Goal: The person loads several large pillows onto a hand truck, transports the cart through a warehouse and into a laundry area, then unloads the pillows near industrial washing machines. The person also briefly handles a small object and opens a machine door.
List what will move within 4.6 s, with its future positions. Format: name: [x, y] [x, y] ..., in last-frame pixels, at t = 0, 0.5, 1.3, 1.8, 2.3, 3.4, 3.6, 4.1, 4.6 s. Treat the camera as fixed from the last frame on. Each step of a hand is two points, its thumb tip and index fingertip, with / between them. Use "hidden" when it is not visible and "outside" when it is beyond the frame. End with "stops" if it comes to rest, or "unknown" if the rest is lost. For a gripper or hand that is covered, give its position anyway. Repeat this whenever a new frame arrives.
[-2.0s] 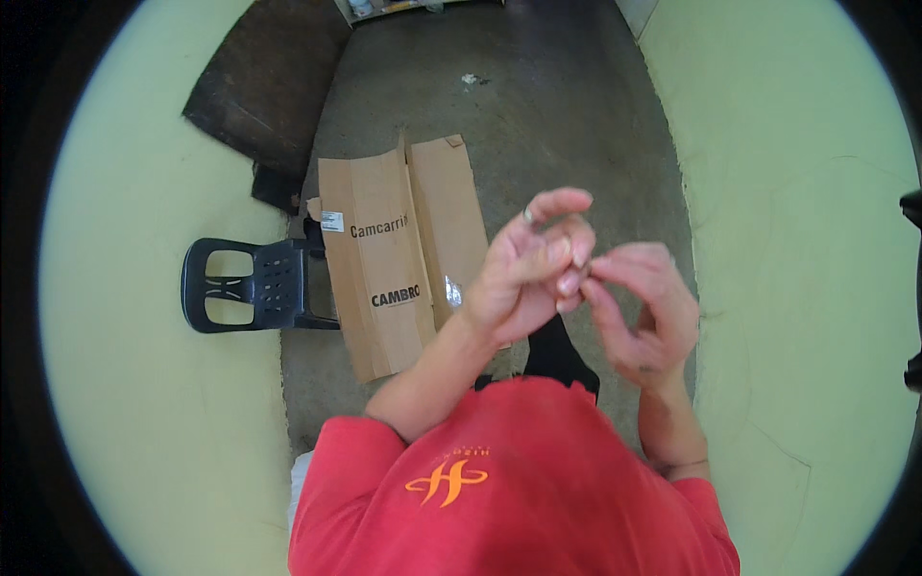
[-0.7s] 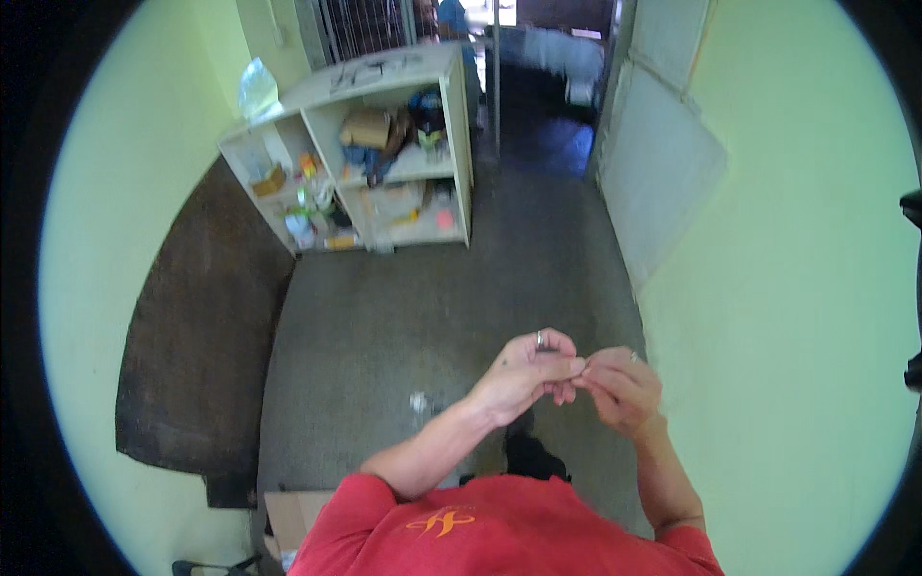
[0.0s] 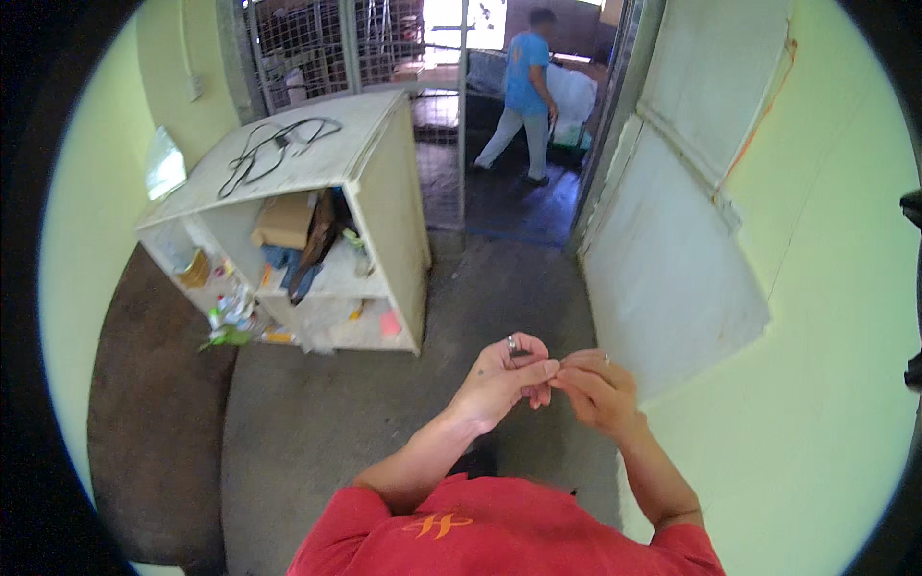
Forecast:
left hand: [551, 362]/[546, 353] [591, 187]/[586, 188] [525, 93]/[523, 95] [529, 72]/[527, 72] [521, 58]/[519, 56] [568, 59]/[570, 58] [577, 62]/[579, 60] [591, 73]/[592, 70] [595, 74]/[595, 69]
right hand: [560, 382]/[561, 375] [596, 195]/[598, 187] [529, 96]/[530, 91] [530, 75]/[532, 72] [524, 62]/[524, 60] [570, 63]/[571, 61] [578, 65]/[579, 63] [591, 73]/[592, 72] [595, 73]/[596, 72]

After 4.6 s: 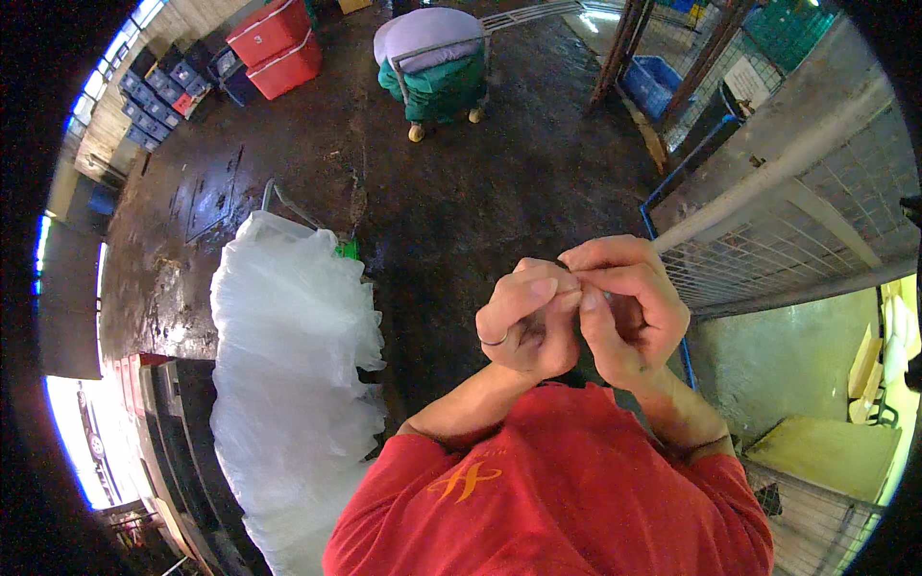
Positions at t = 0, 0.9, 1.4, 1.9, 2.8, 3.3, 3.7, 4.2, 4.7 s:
left hand: [569, 287]/[542, 284] [708, 251]/[688, 187] [807, 421]/[819, 396] [847, 474]/[857, 464] [887, 381]/[890, 372] [897, 357]/[897, 353] [905, 362]/[905, 361] [908, 393]/[908, 392] unknown
right hand: [582, 292]/[582, 279] [709, 264]/[720, 246] [799, 415]/[811, 414] [843, 475]/[849, 475] [885, 385]/[887, 386] [897, 361]/[898, 361] [905, 364]/[905, 364] [907, 393]/[906, 394] unknown

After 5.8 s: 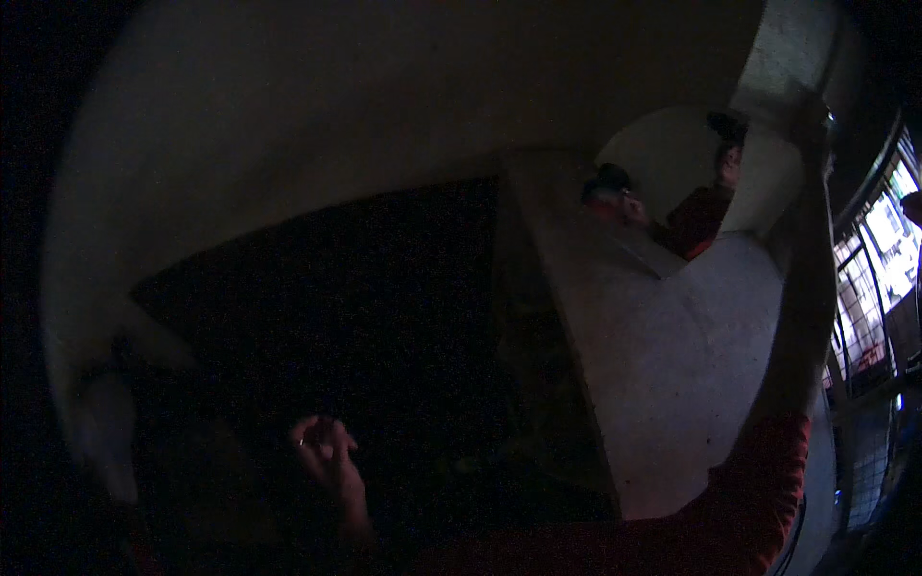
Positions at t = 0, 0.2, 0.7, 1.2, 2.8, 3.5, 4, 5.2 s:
left hand: [336, 423]/[314, 414] [359, 408]/[342, 392] outside unknown
right hand: [806, 121]/[820, 130] [811, 155]/[824, 152] outside unknown

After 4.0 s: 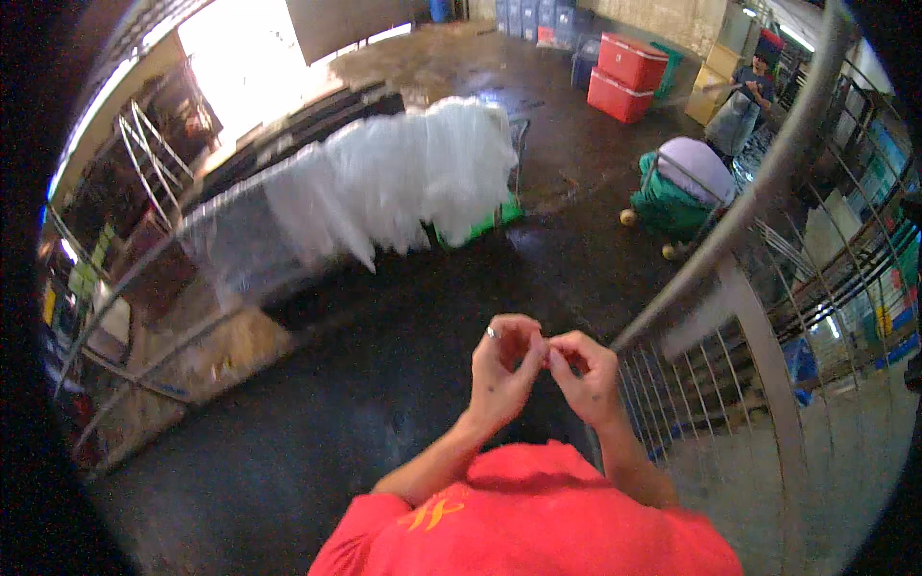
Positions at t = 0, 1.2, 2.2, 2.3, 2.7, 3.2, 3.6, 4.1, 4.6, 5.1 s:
hand truck loaded with large cloth bundles: [680, 193] [680, 193] [680, 193] [692, 168] [687, 180] [695, 162] [704, 146] [713, 127] [724, 120] [738, 125]
left hand: [542, 343]/[532, 325] [617, 113]/[615, 108] [650, 148]/[655, 160] [643, 153]/[652, 160] [640, 146]/[648, 151] [652, 133]/[661, 137] [666, 119]/[673, 124] [680, 103]/[685, 106] [695, 95]/[692, 96] [716, 100]/[715, 101]
right hand: [548, 354]/[546, 346] [616, 118]/[618, 117] [712, 199]/[703, 201] [720, 212]/[710, 210] [719, 208]/[714, 201] [721, 186]/[718, 180] [726, 166]/[723, 161] [729, 144]/[727, 137] [735, 134]/[734, 129] [751, 136]/[748, 140]

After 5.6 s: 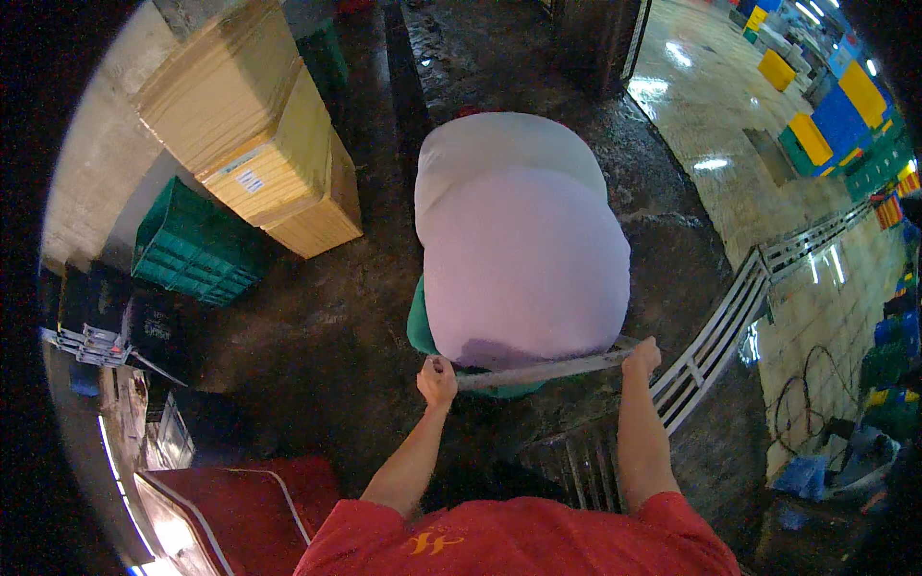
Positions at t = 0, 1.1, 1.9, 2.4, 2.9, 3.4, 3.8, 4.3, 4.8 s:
hand truck loaded with large cloth bundles: [520, 256] [472, 108] [474, 56] [471, 20] outside outside outside outside outside
left hand: [440, 358]/[441, 362] [401, 127]/[408, 136] [427, 57]/[428, 61] [434, 28]/[434, 32] [436, 3]/[435, 6] outside outside outside outside
right hand: [648, 337]/[644, 343] [573, 115]/[570, 126] [551, 51]/[557, 56] [537, 20]/[539, 27] outside outside outside outside outside

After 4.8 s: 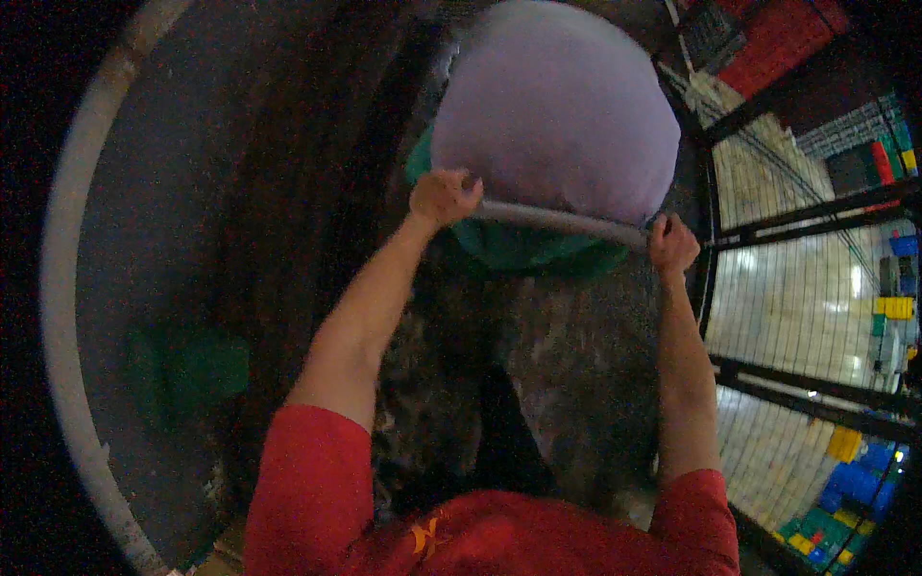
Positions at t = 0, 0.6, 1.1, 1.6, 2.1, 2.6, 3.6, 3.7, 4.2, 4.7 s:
hand truck loaded with large cloth bundles: [552, 137] [556, 19] outside outside outside outside outside outside outside outside
left hand: [476, 188]/[461, 188] [506, 47]/[500, 49] outside outside outside outside outside outside outside outside
right hand: [658, 222]/[666, 229] [636, 70]/[641, 76] outside outside outside outside outside outside outside outside

